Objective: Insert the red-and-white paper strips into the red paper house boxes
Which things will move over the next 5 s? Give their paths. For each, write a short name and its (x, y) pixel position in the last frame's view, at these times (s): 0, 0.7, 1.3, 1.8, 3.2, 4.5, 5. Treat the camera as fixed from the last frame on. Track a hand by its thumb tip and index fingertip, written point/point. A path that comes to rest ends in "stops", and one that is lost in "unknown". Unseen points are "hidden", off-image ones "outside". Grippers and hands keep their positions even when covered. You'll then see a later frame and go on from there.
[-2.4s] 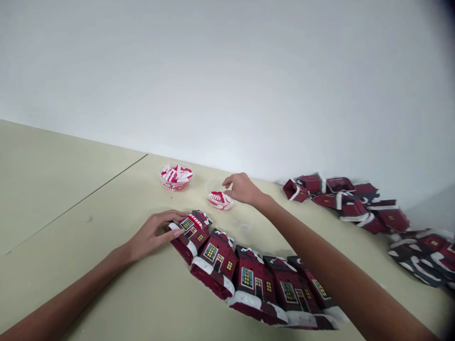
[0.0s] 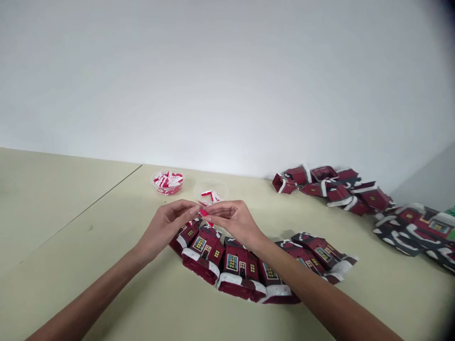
red paper house box: (185, 235) (62, 182) (37, 160) hidden hidden hidden hidden
red paper house box: (204, 253) (204, 253) (203, 254) (204, 252) (202, 247) (91, 198) (91, 198)
red-and-white paper strip: (205, 215) (212, 238) (202, 234) (202, 233) (201, 235) hidden hidden
left hand: (197, 211)/(201, 207) (88, 193)/(96, 179) (195, 258)/(199, 238) (188, 254)/(197, 240) (189, 254)/(197, 239) unknown
right hand: (203, 222)/(203, 213) (212, 243)/(209, 241) (214, 237)/(209, 247) (215, 236)/(213, 246) (214, 235)/(216, 244) (271, 232)/(261, 211) (208, 190)/(212, 186)

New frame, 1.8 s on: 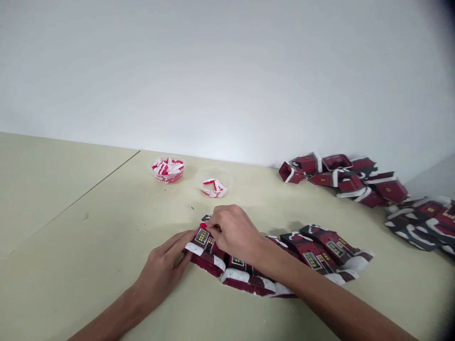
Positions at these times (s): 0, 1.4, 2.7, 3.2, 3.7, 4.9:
red paper house box: (207, 247) (205, 246) (65, 189) (65, 189) (65, 189) hidden
red paper house box: (247, 272) (247, 272) (247, 272) (247, 263) (245, 261) (264, 268)
red-and-white paper strip: (204, 225) (203, 228) hidden hidden outside hidden
right hand: (219, 229)/(217, 239) (218, 228)/(219, 238) (282, 227)/(270, 203) (211, 179)/(214, 174) unknown

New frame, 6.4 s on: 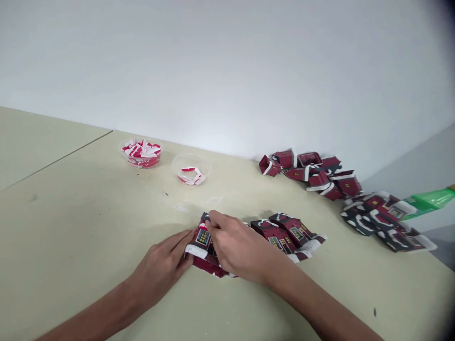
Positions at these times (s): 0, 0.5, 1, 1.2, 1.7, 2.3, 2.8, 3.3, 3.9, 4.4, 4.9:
red paper house box: (208, 249) (165, 241) hidden hidden hidden hidden hidden hidden hidden hidden hidden
red-and-white paper strip: (204, 226) (166, 213) hidden hidden hidden hidden hidden hidden hidden hidden hidden
red-and-white paper strip: hidden hidden hidden hidden (192, 165) (243, 224) (235, 238) (232, 238) (233, 238) hidden hidden
left hand: (188, 249)/(198, 234) (143, 232)/(146, 228) (112, 204)/(102, 181) (186, 236)/(196, 223) (170, 226)/(182, 220) (240, 244)/(239, 228) (243, 271)/(238, 224) (246, 278)/(240, 223) (248, 281)/(240, 224) unknown
right hand: (216, 238)/(217, 248) (245, 228)/(233, 207) (235, 191)/(230, 179) (201, 161)/(199, 161) (184, 162)/(186, 164) (255, 234)/(242, 225) (251, 255)/(244, 236) (250, 242)/(247, 247) (261, 250)/(254, 259) (290, 227)/(272, 214) (289, 221)/(281, 205)

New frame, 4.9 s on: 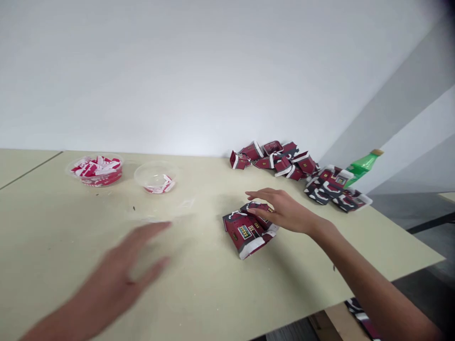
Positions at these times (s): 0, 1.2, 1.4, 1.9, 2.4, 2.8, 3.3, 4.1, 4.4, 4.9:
red-and-white paper strip: hidden hidden hidden hidden (181, 180) (209, 200) (244, 225) (237, 223) stops
right hand: (251, 210)/(245, 197) (145, 195)/(151, 192) (141, 198)/(147, 195) (144, 199)/(146, 196) (185, 183)/(175, 190) (252, 221)/(246, 225) (250, 224)/(245, 230) (248, 224)/(244, 233) (247, 227)/(243, 230) (248, 223)/(243, 226)

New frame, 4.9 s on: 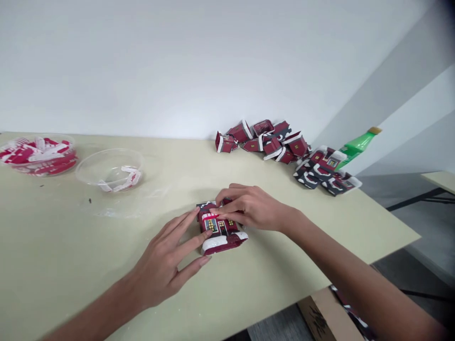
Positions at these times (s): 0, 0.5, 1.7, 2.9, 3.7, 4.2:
red paper house box: hidden hidden (185, 228) (124, 246) (142, 240) (134, 241)
left hand: (200, 254)/(210, 236) (202, 249)/(210, 234) (111, 250)/(108, 207) (144, 283)/(154, 236) (144, 264)/(138, 215) (143, 265)/(139, 210)
right hand: (219, 217)/(216, 219) (218, 216)/(216, 224) (181, 249)/(187, 203) unknown

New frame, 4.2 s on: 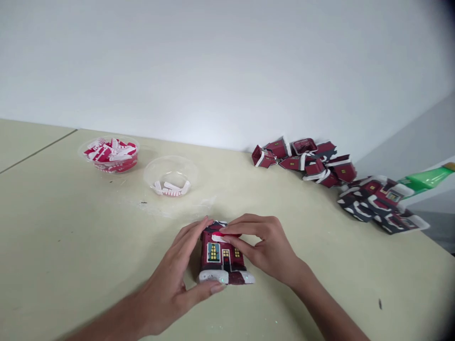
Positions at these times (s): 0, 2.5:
left hand: (217, 278)/(210, 220) (276, 188)/(274, 140)
right hand: (227, 237)/(220, 235) (382, 190)/(436, 188)

